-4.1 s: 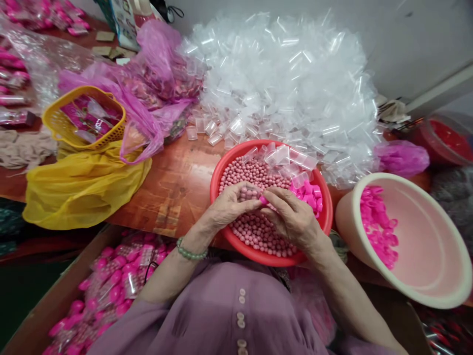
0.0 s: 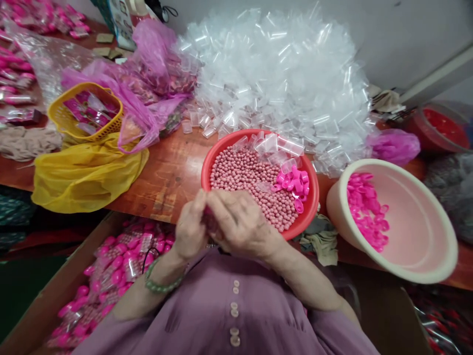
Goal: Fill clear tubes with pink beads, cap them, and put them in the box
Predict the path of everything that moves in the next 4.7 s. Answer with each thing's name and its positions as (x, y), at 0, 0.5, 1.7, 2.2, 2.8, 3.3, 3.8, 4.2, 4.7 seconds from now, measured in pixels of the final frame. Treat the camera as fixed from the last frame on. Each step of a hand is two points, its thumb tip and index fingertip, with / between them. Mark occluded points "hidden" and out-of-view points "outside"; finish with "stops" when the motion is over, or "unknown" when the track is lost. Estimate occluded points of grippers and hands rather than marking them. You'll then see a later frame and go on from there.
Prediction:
clear plastic tube: (263, 186) (264, 187) (249, 188) (254, 183) (244, 174) (248, 176) (244, 178) stops
pink cap: hidden hidden hidden hidden hidden (280, 176) (279, 178) (272, 178) (249, 167)
right hand: (209, 222)/(203, 195) (263, 191)/(258, 183) (242, 185)/(253, 186) (247, 180)/(251, 185) (251, 175)/(247, 174) (283, 161)/(280, 163) (285, 191)/(274, 193) (274, 188)/(270, 190) (251, 171)/(246, 166)

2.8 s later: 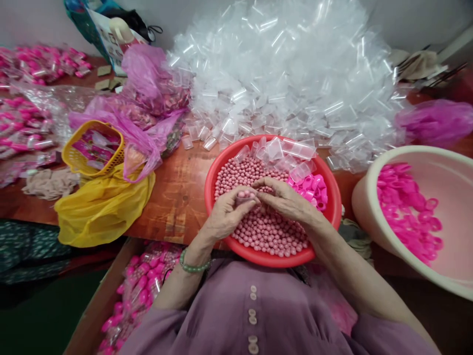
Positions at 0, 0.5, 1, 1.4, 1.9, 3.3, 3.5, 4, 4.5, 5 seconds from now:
clear plastic tube: (246, 197) (250, 202) (246, 204) (243, 201) (243, 204) (238, 200) (240, 199) (236, 191) (226, 189) (227, 190)
pink cap: hidden (289, 191) (289, 188) (281, 188) (250, 188) (253, 191) (258, 190) (257, 182) (246, 192) (250, 194)
left hand: (255, 198)/(254, 194) (262, 209)/(259, 201) (261, 210)/(256, 204) (258, 211)/(255, 199) (254, 213)/(258, 199) (250, 203)/(253, 199) (252, 203)/(255, 199) (247, 191)/(248, 191) (246, 192)/(237, 181) (248, 194)/(239, 185)
right hand: (255, 193)/(252, 190) (290, 174)/(286, 176) (298, 203)/(286, 205) (284, 199)/(281, 201) (254, 192)/(247, 186) (256, 193)/(250, 190) (262, 194)/(257, 192) (259, 187)/(254, 178) (249, 198)/(245, 189) (252, 196)/(261, 184)

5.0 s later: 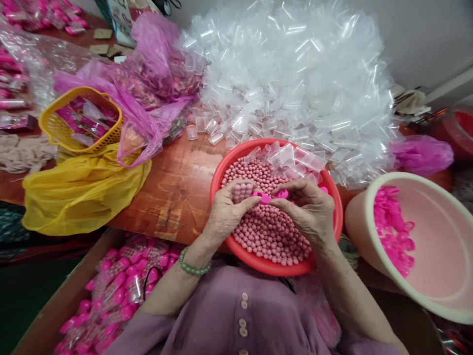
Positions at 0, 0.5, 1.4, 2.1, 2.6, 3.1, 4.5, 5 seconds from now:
clear plastic tube: (243, 190) (244, 191) (255, 199) (252, 201) (252, 205) (251, 204) hidden (99, 268)
pink cap: (265, 198) (262, 195) (264, 184) (258, 191) (255, 195) (255, 186) hidden (115, 263)
clear plastic tube: hidden hidden hidden hidden hidden hidden (280, 155) (270, 152)
left hand: (263, 198)/(253, 186) (261, 193)/(255, 184) (271, 207)/(270, 199) (270, 203)/(266, 208) (265, 205)/(258, 213) (246, 174)/(263, 196) (152, 234)/(153, 228) (252, 165)/(250, 163)
right hand: (269, 200)/(279, 189) (262, 202)/(252, 183) (262, 189)/(258, 175) (245, 218)/(248, 180) (244, 216)/(242, 181) (238, 216)/(244, 176) (276, 166)/(276, 162) (272, 158)/(273, 158)

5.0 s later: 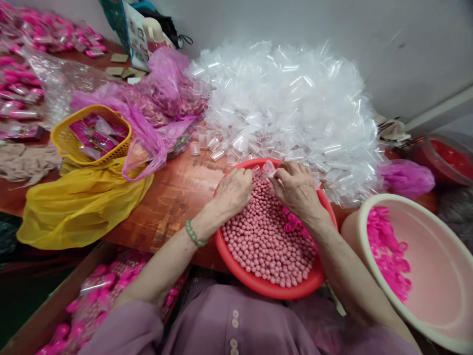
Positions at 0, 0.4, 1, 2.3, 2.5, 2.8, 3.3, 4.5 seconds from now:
clear plastic tube: (269, 171) (270, 176) (268, 190) (251, 217) (248, 218) (245, 223) (254, 215) (259, 214)
left hand: (252, 183)/(250, 180) (249, 172)/(248, 172) (256, 173)/(255, 171) (261, 229)/(256, 207) (255, 226)/(253, 211) (253, 229)/(249, 205) (250, 228)/(245, 197) (262, 221)/(266, 207)
right hand: (271, 177)/(272, 176) (269, 178)/(269, 166) (256, 194)/(259, 174) (261, 221)/(245, 209) (255, 230)/(238, 214) (252, 233)/(235, 219) (262, 216)/(258, 213) (257, 227)/(255, 227)

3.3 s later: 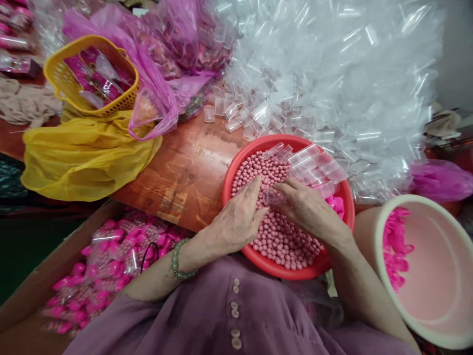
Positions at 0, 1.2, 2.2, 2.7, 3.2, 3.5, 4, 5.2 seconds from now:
clear plastic tube: (269, 196) (277, 196) (279, 196) (277, 199) (278, 201) (276, 201) (276, 199) (270, 195)
left hand: (264, 209)/(264, 176) (280, 204)/(285, 190) (292, 214)/(289, 201) (284, 211)/(290, 197) (291, 214)/(290, 202) (293, 215)/(286, 205) (290, 212)/(292, 192) (288, 206)/(284, 194)
right hand: (277, 198)/(272, 195) (274, 210)/(269, 209) (287, 212)/(288, 190) (278, 204)/(274, 188) (273, 210)/(281, 192) (276, 208)/(285, 196) (269, 213)/(273, 185) (265, 216)/(285, 184)

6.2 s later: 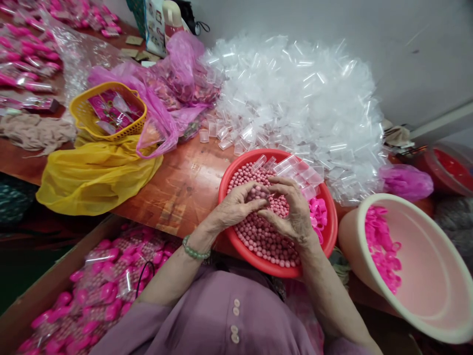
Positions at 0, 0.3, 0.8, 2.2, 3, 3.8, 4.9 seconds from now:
clear plastic tube: (259, 193) (258, 200) (260, 207) (259, 193) (253, 186) (257, 189) (260, 196)
pink cap: hidden hidden hidden (285, 192) (275, 202) (279, 185) (267, 188)
left hand: (272, 203)/(267, 197) (275, 213)/(276, 202) (275, 222)/(280, 213) (255, 171)/(273, 187) (270, 194)/(261, 182) (273, 194)/(268, 188) (275, 196)/(266, 205)
right hand: (257, 211)/(264, 189) (272, 197)/(263, 194) (265, 204)/(263, 204) (286, 185)/(285, 191) (277, 204)/(284, 192) (275, 189)/(276, 175) (257, 206)/(261, 179)

